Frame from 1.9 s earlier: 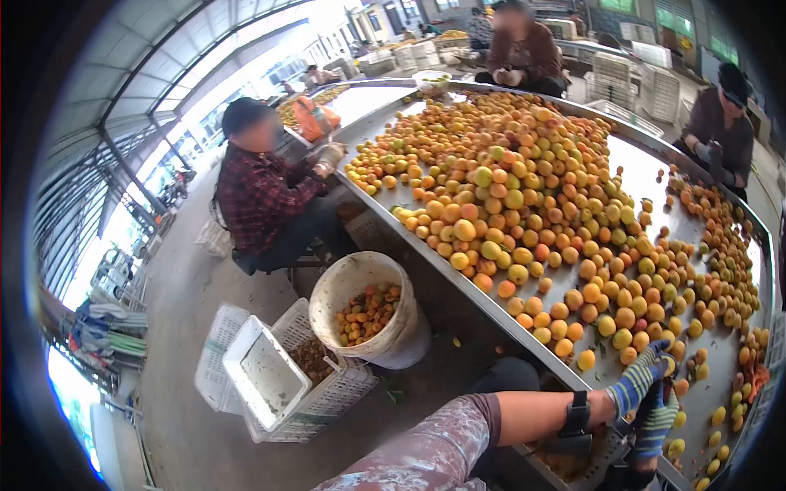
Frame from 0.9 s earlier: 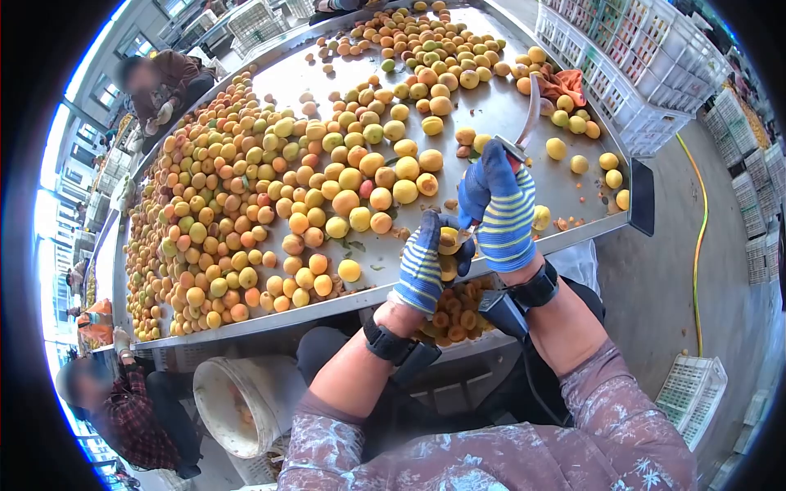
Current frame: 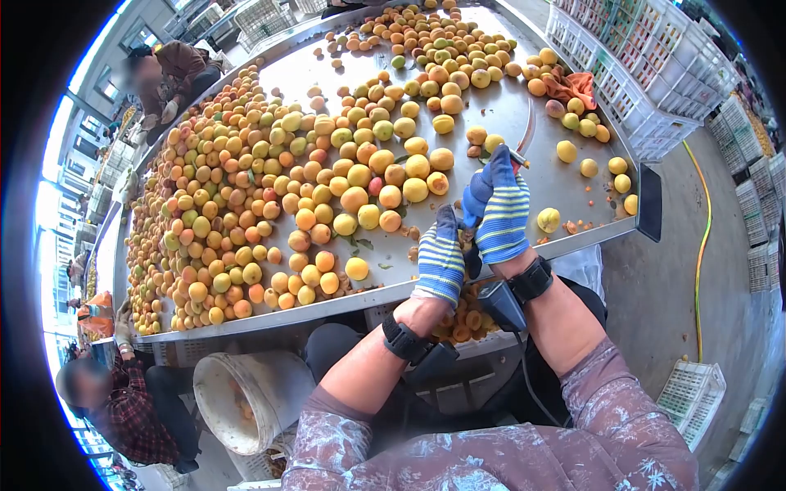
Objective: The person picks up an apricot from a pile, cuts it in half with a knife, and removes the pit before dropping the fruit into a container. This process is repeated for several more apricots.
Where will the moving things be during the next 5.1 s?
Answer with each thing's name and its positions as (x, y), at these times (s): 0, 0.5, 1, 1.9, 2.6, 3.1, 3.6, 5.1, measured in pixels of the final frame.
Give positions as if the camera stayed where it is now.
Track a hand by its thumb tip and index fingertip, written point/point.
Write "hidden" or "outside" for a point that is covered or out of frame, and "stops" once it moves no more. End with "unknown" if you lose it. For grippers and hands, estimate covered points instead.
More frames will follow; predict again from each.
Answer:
curved knife with red handle: (519, 153) (518, 164) (538, 159) (453, 226) (473, 188) (466, 202) (434, 200) (430, 208)
yellow apricot: (464, 243) (465, 240) (468, 262) hidden hidden hidden hidden hidden
yellow apricot: (356, 268) (356, 268) (356, 268) (356, 268) (356, 268) (372, 253) (393, 234) hidden
left hand: (445, 204)/(464, 225) (443, 204)/(473, 219) (469, 223)/(484, 229) (452, 233)/(446, 216) (470, 326)/(470, 312) (355, 276)/(367, 254) (384, 223)/(399, 215) (409, 206)/(414, 211)
right hand: (503, 147)/(499, 187) (507, 155)/(502, 190) (530, 149)/(521, 186) (438, 245)/(449, 226) (467, 202)/(478, 191) (461, 211)/(472, 206) (436, 222)/(438, 222) (426, 221)/(424, 233)

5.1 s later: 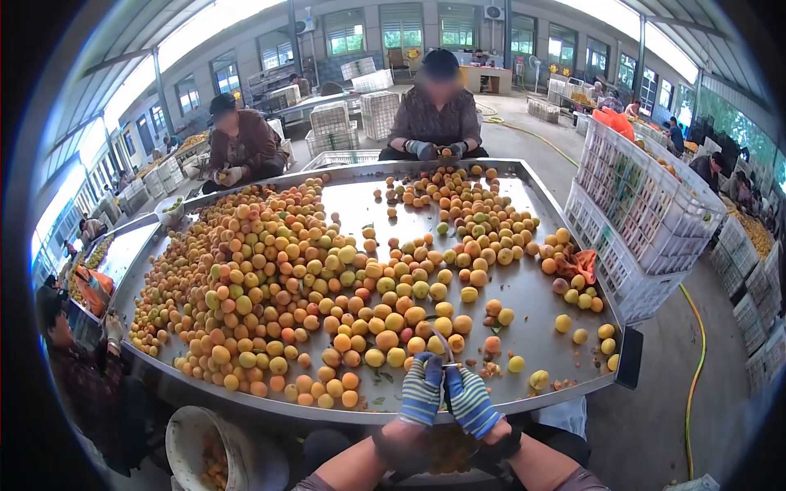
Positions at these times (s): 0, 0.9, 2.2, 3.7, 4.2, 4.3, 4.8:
yellow apricot: hidden (418, 353) (427, 362) stops
left hand: (436, 357)/(438, 361) (405, 344)/(421, 336) (423, 352)/(440, 355) (438, 359)/(443, 349) (434, 354)/(439, 351) (434, 355)/(440, 351) (438, 359)/(421, 335)
right hand: (447, 370)/(442, 378) (441, 375)/(435, 380) (446, 377)/(451, 379) (450, 384)/(457, 380) (440, 386)/(445, 391) (443, 392)/(439, 394) (448, 385)/(455, 384)

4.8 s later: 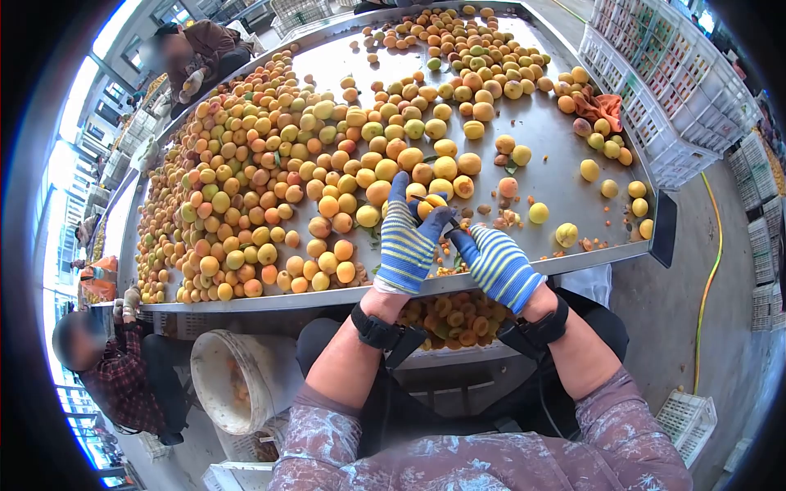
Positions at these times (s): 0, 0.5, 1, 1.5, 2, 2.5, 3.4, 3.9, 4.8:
curved knife with red handle: (453, 223) (474, 221) (486, 191) (523, 161) (556, 155) (537, 152) (559, 158) (573, 191) (604, 388)
yellow apricot: (431, 207) (410, 206) (437, 214) (456, 248) (487, 250) (486, 249) (481, 250) (476, 331) hidden
left hand: (440, 206)/(415, 177) (410, 207)/(411, 191) (431, 206)/(438, 194) (438, 209)/(466, 223) (473, 215)/(491, 229) (466, 214)/(480, 225) (476, 223)/(489, 225) (489, 305)/(498, 315) (454, 359)/(449, 350)
right hand: (457, 242)/(466, 240) (467, 236)/(473, 238) (471, 210)/(487, 206) (504, 167)/(492, 188) (535, 154)/(521, 172) (518, 155)/(506, 163) (544, 150)/(535, 174) (583, 190)/(555, 204) (615, 396)/(575, 403)

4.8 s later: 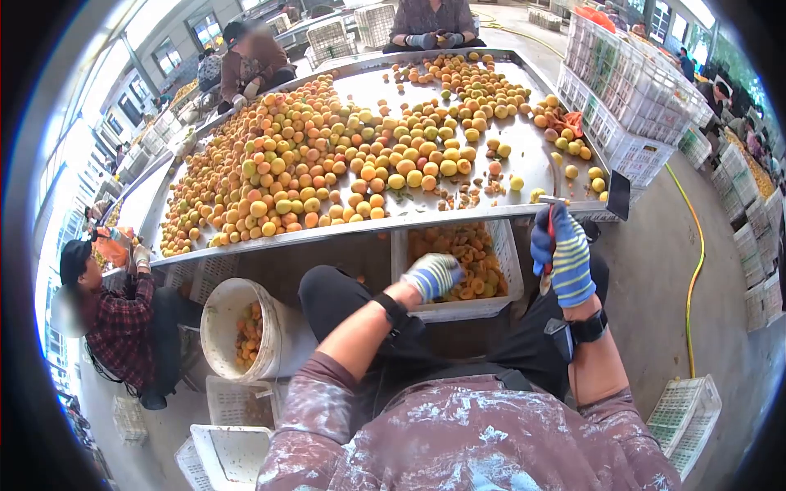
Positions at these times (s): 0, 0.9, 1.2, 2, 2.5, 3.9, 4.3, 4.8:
curved knife with red handle: (553, 200) (501, 212) (474, 190) (452, 158) (455, 151) (467, 165) (455, 171) (454, 172)
orange apricot: hidden (357, 171) (388, 177) (437, 173) (443, 164) (458, 163) (441, 160) (442, 156)
left hand: (457, 271)/(453, 268) (353, 157)/(359, 162) (369, 161)/(392, 163) (424, 154)/(445, 160) (438, 152)/(448, 156) (428, 161)/(444, 165) (433, 152)/(457, 159) (434, 147)/(459, 154)
right hand: (562, 202)/(541, 223) (502, 216)/(496, 233) (475, 198)/(472, 209) (452, 165)/(457, 168) (452, 154)/(452, 169) (465, 169)/(473, 176) (454, 177)/(464, 182) (455, 176)/(465, 183)

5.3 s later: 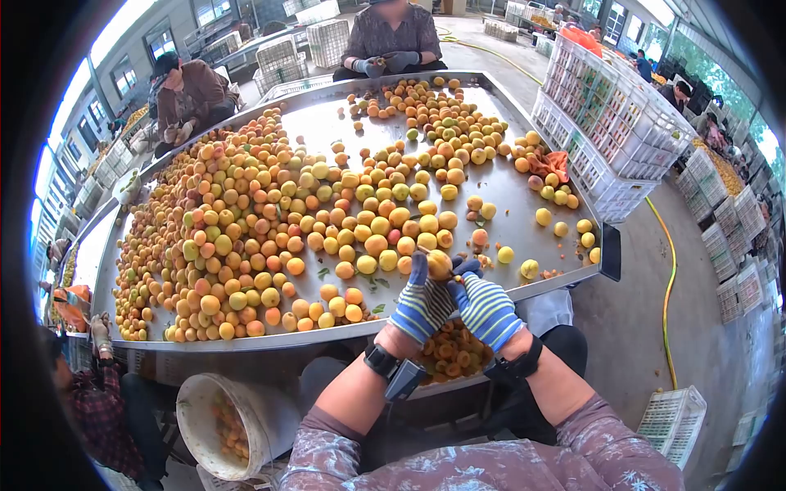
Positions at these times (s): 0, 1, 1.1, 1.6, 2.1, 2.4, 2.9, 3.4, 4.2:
curved knife with red handle: (452, 275) (464, 278) (465, 280) (446, 270) (450, 277) (445, 276) (447, 278) (445, 270) (444, 249)
left hand: (418, 253)/(461, 257) (451, 264)/(455, 260) (448, 264)/(454, 259) (438, 257)/(437, 256) (444, 262)/(440, 259) (441, 264)/(416, 236) (441, 264)/(434, 261) (418, 258)/(437, 259) (426, 253)/(425, 260)
right hand: (455, 285)/(463, 284) (463, 291)/(470, 289) (463, 291)/(470, 290) (445, 285)/(446, 287) (444, 294)/(445, 295) (449, 285)/(453, 289) (443, 292)/(443, 302) (436, 274)/(451, 262) (431, 260)/(438, 258)

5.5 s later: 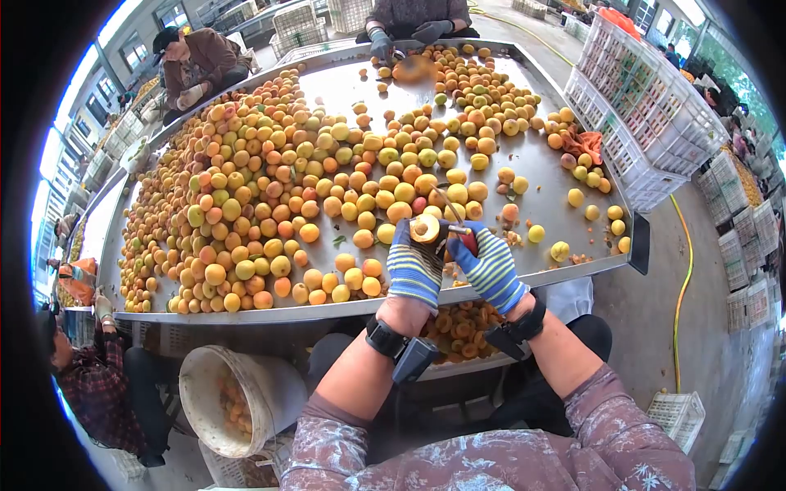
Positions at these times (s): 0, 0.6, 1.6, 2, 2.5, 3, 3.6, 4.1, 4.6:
curved knife with red handle: (462, 228) (471, 231) (522, 177) (551, 183) (532, 179) (538, 182) (484, 193) (494, 211) (518, 218)
orange apricot: (425, 230) (443, 229) (467, 258) (477, 255) (478, 258) (474, 256) (453, 230) hidden hidden
left hand: (405, 219)/(428, 209) (425, 216)/(439, 214) (445, 220)/(475, 240) (457, 227)/(478, 236) (472, 233)/(476, 238) (461, 242)/(459, 229) (423, 204)/(454, 210) (498, 288)/(504, 279) (459, 308)/(464, 306)
right hand: (450, 242)/(453, 228) (456, 248)/(467, 237) (491, 172)/(483, 193) (523, 173)/(507, 188) (503, 176)/(495, 195) (515, 174)/(516, 201) (470, 206)/(474, 197) (481, 219)/(495, 210) (509, 227)/(506, 230)

